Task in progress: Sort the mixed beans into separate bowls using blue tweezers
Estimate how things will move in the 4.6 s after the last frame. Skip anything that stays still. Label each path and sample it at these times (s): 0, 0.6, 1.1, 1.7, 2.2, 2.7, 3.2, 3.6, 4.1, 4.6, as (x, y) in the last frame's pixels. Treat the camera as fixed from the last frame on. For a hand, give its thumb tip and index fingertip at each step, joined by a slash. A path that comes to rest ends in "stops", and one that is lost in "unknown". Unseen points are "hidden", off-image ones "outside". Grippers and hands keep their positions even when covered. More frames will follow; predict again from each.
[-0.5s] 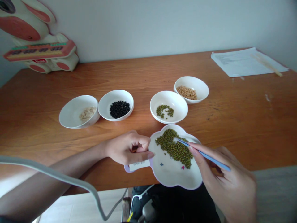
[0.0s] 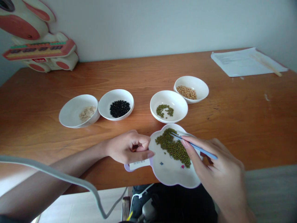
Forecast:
blue tweezers: (194, 146) (189, 143) (187, 144) (187, 144) (190, 145) (211, 142) (185, 144) (186, 145) (185, 144) (195, 146)
right hand: (185, 146)/(183, 139) (183, 143)/(180, 137) (181, 144)/(178, 137) (181, 144)/(178, 137) (184, 145)/(180, 138) (193, 139)/(193, 130) (178, 144)/(175, 136) (179, 145)/(176, 137) (180, 144)/(177, 138) (186, 144)/(183, 137)

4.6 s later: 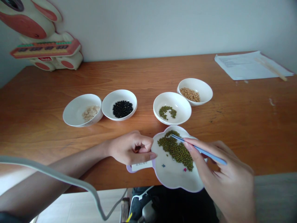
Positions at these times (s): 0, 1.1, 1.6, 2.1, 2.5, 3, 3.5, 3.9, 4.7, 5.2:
blue tweezers: (199, 149) (188, 146) (220, 141) (193, 152) (189, 146) (189, 146) (221, 141) (195, 148) (192, 146) (221, 137)
right hand: (189, 146)/(187, 139) (181, 145)/(179, 139) (198, 137)/(200, 128) (185, 151)/(183, 144) (182, 144)/(179, 138) (183, 145)/(181, 139) (201, 137)/(202, 128) (188, 147)/(185, 141) (186, 145)/(182, 139) (204, 135)/(206, 126)

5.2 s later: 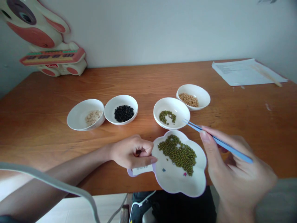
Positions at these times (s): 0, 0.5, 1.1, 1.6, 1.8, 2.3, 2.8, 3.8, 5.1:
blue tweezers: (218, 141) (194, 152) (192, 150) (213, 139) (207, 148) (191, 149) (193, 151) (193, 149) (205, 152)
right hand: (202, 139)/(204, 131) (187, 151)/(184, 144) (187, 149)/(184, 143) (200, 139)/(200, 130) (193, 145)/(192, 138) (185, 149)/(182, 142) (186, 150)/(183, 143) (186, 148)/(183, 142) (192, 149)/(191, 142)

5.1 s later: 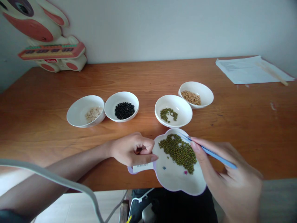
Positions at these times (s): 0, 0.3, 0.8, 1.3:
blue tweezers: (207, 151) (194, 151) stops
right hand: (193, 148)/(193, 140) (186, 150)/(183, 144) stops

